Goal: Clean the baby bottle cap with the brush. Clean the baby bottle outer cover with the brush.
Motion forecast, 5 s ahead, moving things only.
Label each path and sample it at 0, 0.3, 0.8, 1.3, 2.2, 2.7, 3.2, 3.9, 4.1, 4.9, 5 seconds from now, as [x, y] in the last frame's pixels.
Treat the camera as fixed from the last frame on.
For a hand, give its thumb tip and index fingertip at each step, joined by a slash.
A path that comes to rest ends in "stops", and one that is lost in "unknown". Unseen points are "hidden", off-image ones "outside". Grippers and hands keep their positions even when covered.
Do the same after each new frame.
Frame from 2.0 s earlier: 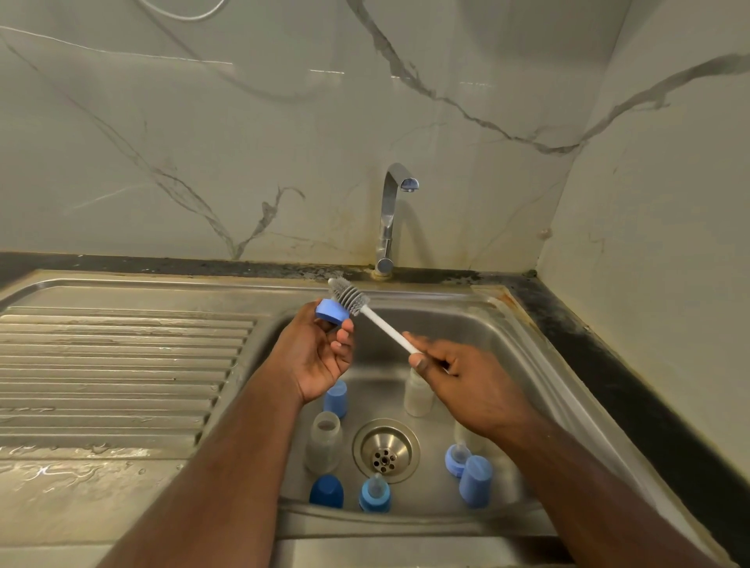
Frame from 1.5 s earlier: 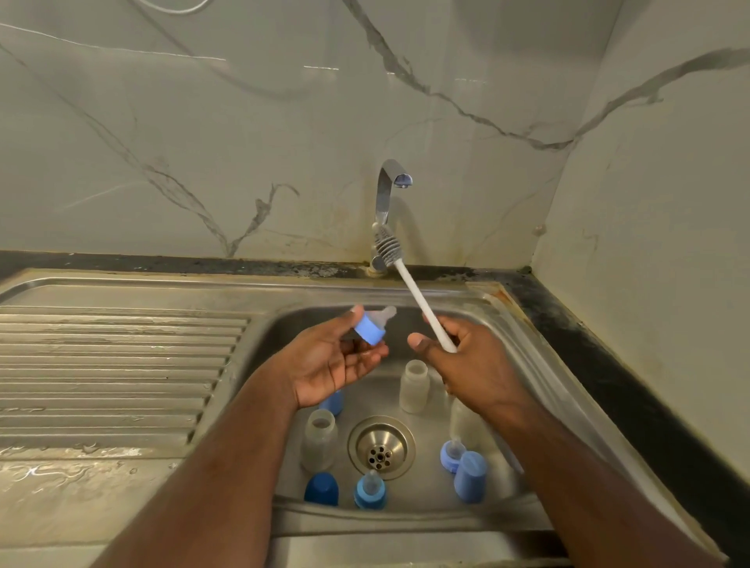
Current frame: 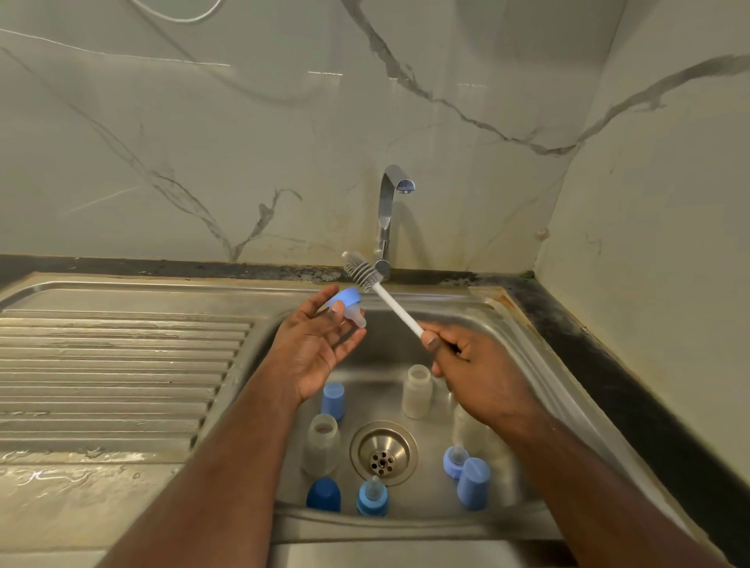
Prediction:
white bottle brush with grey bristles: [401, 312] [420, 311] [438, 324] [432, 328] [427, 345] [420, 361] [420, 363] [400, 338] [396, 340] [368, 352] [364, 359]
light blue bottle cap with clear nipple: [348, 303] [348, 309] [367, 353] [382, 385] [377, 400] stops
light blue bottle outer cover: [333, 401] [333, 401] [333, 401] [333, 401] [333, 401] [337, 400] [337, 400] [321, 324] [312, 331] [332, 331] [330, 332]
left hand: [342, 308]/[340, 290] [344, 313]/[339, 294] [372, 355]/[366, 338] [385, 381]/[381, 372] [354, 368]/[366, 357] [339, 408]/[328, 377] [337, 399]/[328, 376] [307, 308]/[315, 321] [296, 316]/[307, 330] [325, 307]/[330, 325] [325, 308]/[330, 326]
right hand: [431, 333]/[417, 322] [446, 329]/[433, 326] [446, 345]/[444, 338] [438, 350]/[438, 345] [440, 369]/[436, 367] [445, 386]/[431, 381] [443, 386]/[429, 380] [419, 362]/[409, 329] [419, 359]/[406, 331] [405, 383]/[378, 345] [398, 380]/[374, 352]

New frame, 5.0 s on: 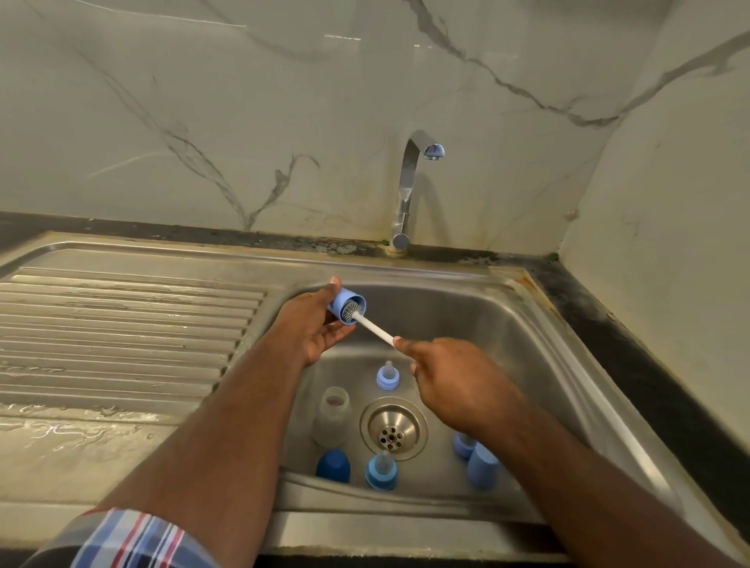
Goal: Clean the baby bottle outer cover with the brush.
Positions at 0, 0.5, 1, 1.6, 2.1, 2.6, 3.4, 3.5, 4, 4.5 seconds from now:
white bottle brush with grey bristles: [381, 334] [384, 343] [389, 333] [393, 323] [392, 314] [389, 315] [395, 314] [387, 323] [394, 326] [392, 326]
light blue bottle outer cover: [346, 305] [345, 303] [338, 294] [344, 279] [341, 276] [342, 276] [345, 276] stops
left hand: [341, 280]/[345, 299] [338, 279]/[342, 295] [325, 271]/[331, 283] [348, 279]/[338, 264] [342, 274]/[335, 261] [343, 277]/[335, 260] [340, 273]/[337, 263] [342, 274]/[339, 264] stops
right hand: [415, 357]/[391, 327] [410, 362]/[388, 335] [413, 356]/[396, 329] [414, 347]/[397, 317] [418, 337]/[404, 300] [413, 345]/[399, 304] [421, 340]/[405, 302] [411, 349]/[396, 312] [414, 351]/[401, 317] [415, 350]/[401, 321]

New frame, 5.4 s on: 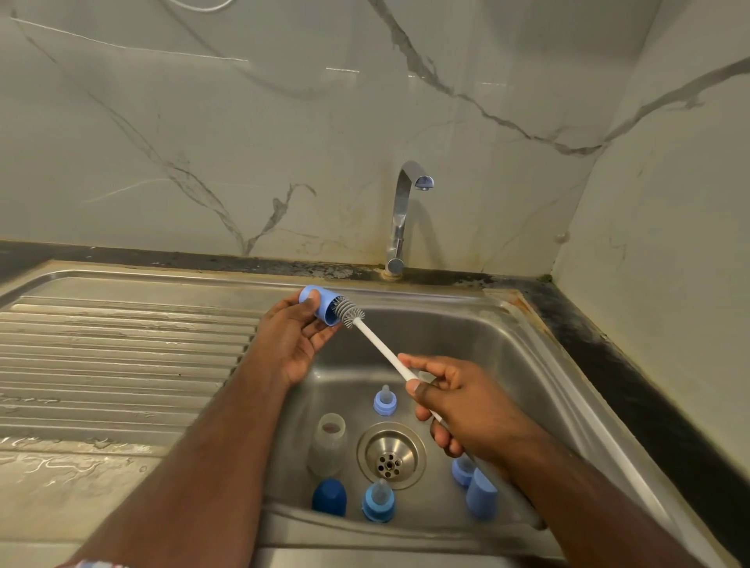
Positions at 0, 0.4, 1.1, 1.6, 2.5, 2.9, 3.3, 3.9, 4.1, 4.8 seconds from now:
light blue bottle outer cover: [321, 305] [340, 311] [344, 314] [347, 314] [345, 310] [339, 306] [347, 307] [345, 308] [344, 310] [337, 305]
left hand: [318, 296]/[321, 295] [334, 301]/[338, 302] [339, 303]/[344, 305] [343, 307]/[345, 304] [340, 306]/[341, 296] [333, 299]/[335, 294] [341, 301]/[346, 296] [339, 300]/[343, 297] [338, 303]/[343, 301] [332, 297]/[334, 293]
right hand: [411, 378]/[396, 350] [408, 377]/[391, 343] [417, 368]/[404, 326] [418, 370]/[402, 333] [416, 374]/[402, 339] [413, 381]/[402, 352] [409, 376]/[396, 346] [407, 378]/[395, 338] [398, 389]/[387, 353] [411, 373]/[397, 350]

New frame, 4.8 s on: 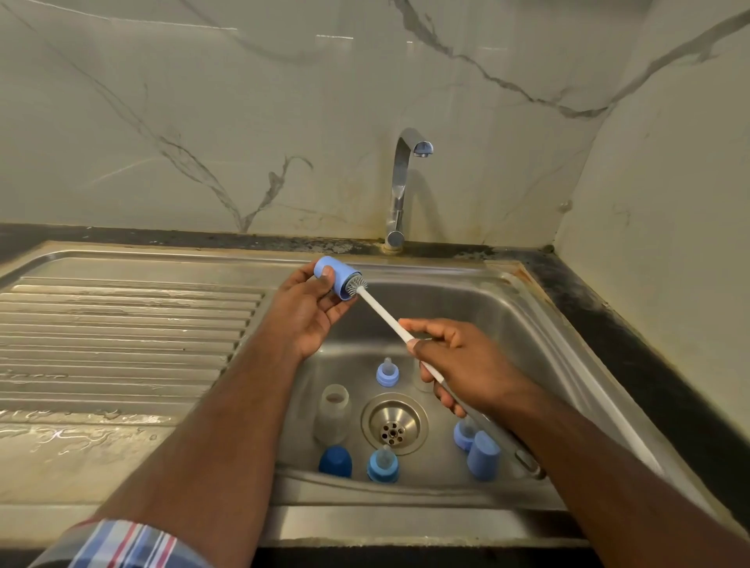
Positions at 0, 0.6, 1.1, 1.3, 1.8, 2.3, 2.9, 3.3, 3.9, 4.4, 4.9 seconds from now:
left hand: [332, 270]/[333, 266] [336, 277]/[343, 272] [316, 269]/[322, 267] [325, 264]/[327, 271] [334, 265]/[329, 269] [339, 270]/[334, 272] [330, 273]/[328, 269] [334, 272]/[333, 269] [331, 273]/[329, 269] [336, 280]/[337, 275] [338, 280]/[342, 276]
right hand: [412, 342]/[397, 320] [406, 349]/[396, 312] [424, 349]/[413, 330] [431, 349]/[415, 321] [414, 343]/[400, 313] [416, 343]/[403, 315] [414, 352]/[399, 326] [415, 349]/[402, 323] [411, 350]/[394, 325] [420, 353]/[399, 334] [424, 351]/[404, 326]

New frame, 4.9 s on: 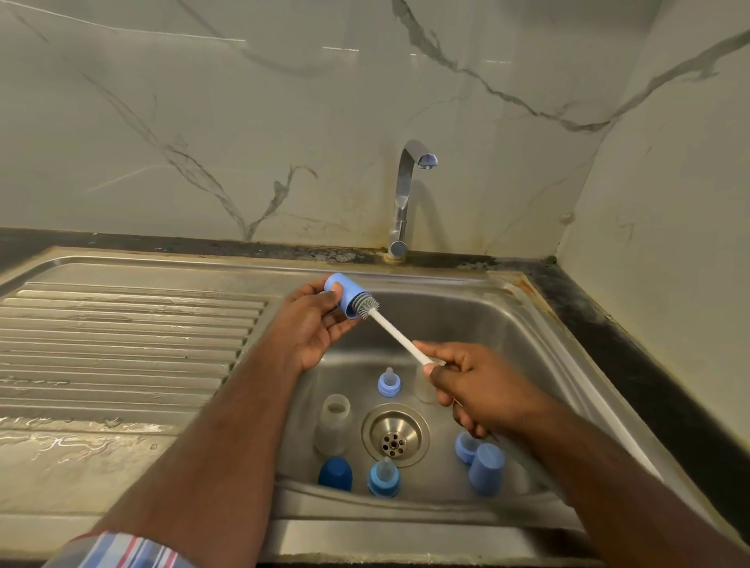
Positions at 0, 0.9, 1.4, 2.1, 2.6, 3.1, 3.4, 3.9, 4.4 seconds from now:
white bottle brush with grey bristles: [403, 341] [418, 321] [408, 320] [396, 326] [412, 318] [418, 317] [420, 316] [415, 314] [406, 318]
left hand: [341, 290]/[345, 285] [344, 287]/[347, 292] [346, 284]/[349, 290] [353, 298]/[344, 282] [361, 302]/[353, 276] [356, 297]/[345, 274] [354, 297]/[341, 271] [353, 292]/[343, 276] [359, 302]/[349, 270]
right hand: [427, 362]/[407, 337] [431, 344]/[420, 316] [423, 342]/[414, 312] [419, 346]/[410, 316] [427, 339]/[418, 310] [430, 338]/[426, 308] [435, 338]/[428, 311] [432, 336]/[428, 306] [424, 342]/[418, 310]

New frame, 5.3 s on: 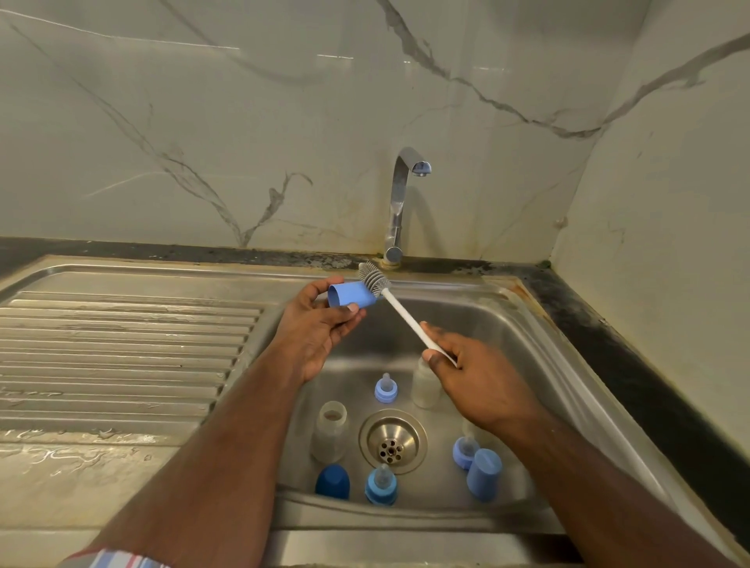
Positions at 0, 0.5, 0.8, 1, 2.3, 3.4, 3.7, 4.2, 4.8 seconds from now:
white bottle brush with grey bristles: [411, 322] [401, 326] [402, 324] [393, 331] [408, 323] [414, 322] [412, 325] [410, 320] [418, 320]
right hand: [426, 343]/[422, 313] [420, 348]/[413, 317] [420, 347]/[413, 316] [417, 354]/[408, 323] [425, 348]/[418, 316] [428, 344]/[423, 314] [426, 345]/[422, 315] [427, 345]/[424, 315] [430, 342]/[427, 311]

